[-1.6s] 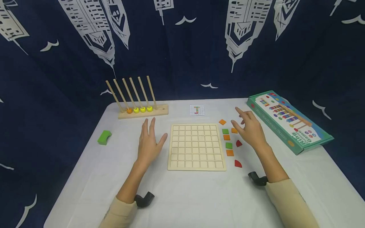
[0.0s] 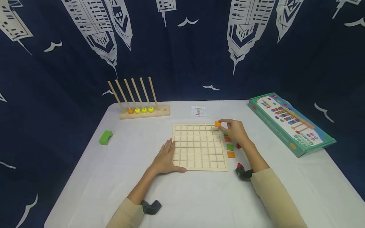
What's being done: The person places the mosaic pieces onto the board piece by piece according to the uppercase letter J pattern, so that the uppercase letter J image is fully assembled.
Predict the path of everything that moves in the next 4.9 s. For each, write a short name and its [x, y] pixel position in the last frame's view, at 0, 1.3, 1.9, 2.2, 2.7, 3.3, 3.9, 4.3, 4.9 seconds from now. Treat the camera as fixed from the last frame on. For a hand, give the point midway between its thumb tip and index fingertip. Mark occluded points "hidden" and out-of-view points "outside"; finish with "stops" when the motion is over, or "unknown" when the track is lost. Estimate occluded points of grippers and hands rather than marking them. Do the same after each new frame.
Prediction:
orange square tile: [218, 124] [190, 133] stops
green square tile: [225, 134] [225, 134] [225, 134] [225, 134] [226, 133] [227, 131] [203, 136] [196, 132] [197, 133]
right hand: [222, 125] [195, 132] [220, 131] [231, 130] [233, 132] [233, 131] [209, 136] [202, 132] [205, 132]

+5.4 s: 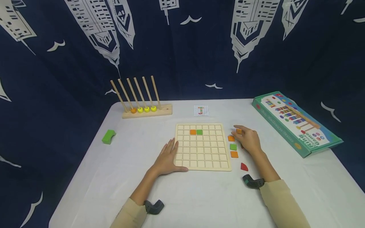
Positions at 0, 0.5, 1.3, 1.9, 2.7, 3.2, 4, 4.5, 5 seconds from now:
orange square tile: [239, 131] [239, 131] [219, 133] [207, 132] stops
orange square tile: [231, 138] [231, 138] [231, 138] [231, 138] [231, 138] [231, 138] [231, 138] [215, 137] [202, 138]
right hand: [237, 130] [244, 133] [224, 133] [212, 132] [216, 132] [234, 133] [237, 138] [222, 137] [208, 138]

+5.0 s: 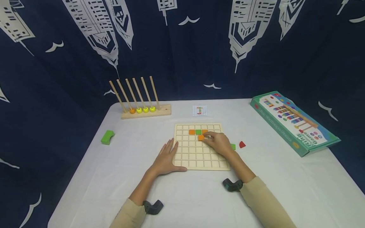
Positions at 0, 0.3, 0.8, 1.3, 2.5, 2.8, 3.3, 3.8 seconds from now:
green square tile: [233, 146] [233, 146] [233, 146] [233, 146] [229, 142] [218, 143] [201, 142] [199, 143]
right hand: [207, 138] [205, 137] [206, 137] [231, 140] [235, 142] [224, 143] [207, 143] [204, 143]

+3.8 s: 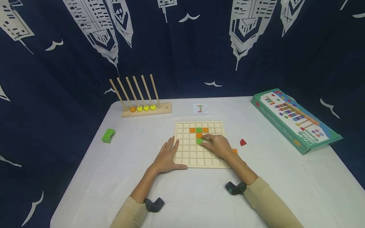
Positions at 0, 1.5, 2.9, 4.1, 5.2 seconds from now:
orange square tile: [234, 151] [234, 150] [200, 147] stops
right hand: [205, 141] [240, 151] [205, 147] [241, 142] [245, 141]

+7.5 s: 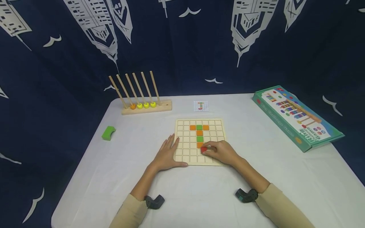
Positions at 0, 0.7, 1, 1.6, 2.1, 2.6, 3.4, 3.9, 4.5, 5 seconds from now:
red quarter-circle tile: [244, 162] [244, 162] [244, 162] [244, 162] [244, 162] [243, 157] [239, 146] [239, 144] [239, 142] [238, 141]
right hand: [207, 151] [203, 152] [204, 151] [236, 152] [243, 161] [245, 155] [246, 145] [245, 144] stops

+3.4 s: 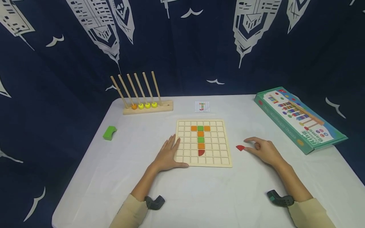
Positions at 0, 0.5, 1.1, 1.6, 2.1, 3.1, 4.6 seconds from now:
red quarter-circle tile: [240, 148] [241, 145] [240, 143] [239, 142] [236, 143] [236, 142] [204, 148]
right hand: [247, 146] [246, 145] [245, 144] [244, 143] [242, 143] [243, 142] [209, 149]

